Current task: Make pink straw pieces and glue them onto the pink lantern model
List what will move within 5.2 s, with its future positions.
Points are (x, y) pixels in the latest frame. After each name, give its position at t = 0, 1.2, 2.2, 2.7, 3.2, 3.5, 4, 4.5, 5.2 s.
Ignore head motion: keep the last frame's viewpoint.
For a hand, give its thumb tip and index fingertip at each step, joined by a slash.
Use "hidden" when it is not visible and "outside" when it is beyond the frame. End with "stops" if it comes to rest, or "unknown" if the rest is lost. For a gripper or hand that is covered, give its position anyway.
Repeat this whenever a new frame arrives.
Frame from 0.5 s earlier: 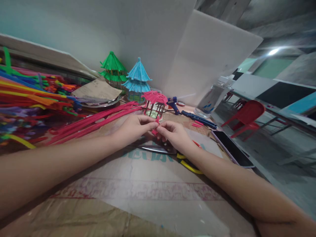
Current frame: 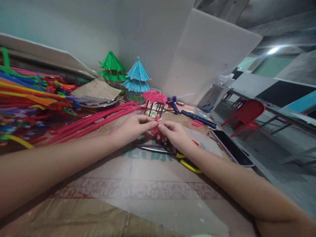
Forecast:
scissors with yellow and red handles: (175, 153) (175, 153) (175, 153) (175, 153) (190, 147) (199, 143) (194, 131) (192, 137) (191, 139)
small pink straw piece: (157, 120) (156, 121) (159, 123) (156, 121) (156, 120) (155, 120) (158, 123) (160, 126) (160, 128)
left hand: (159, 124)/(158, 129) (158, 122)/(157, 126) (160, 129)/(160, 132) (160, 126)/(159, 129) (159, 123)/(156, 126) (158, 124)/(156, 126) (160, 128)/(160, 130) (161, 130)/(161, 133) (162, 133)/(161, 136)
right hand: (156, 126)/(157, 133) (158, 123)/(159, 132) (155, 134)/(162, 131) (189, 150)/(177, 143) unknown

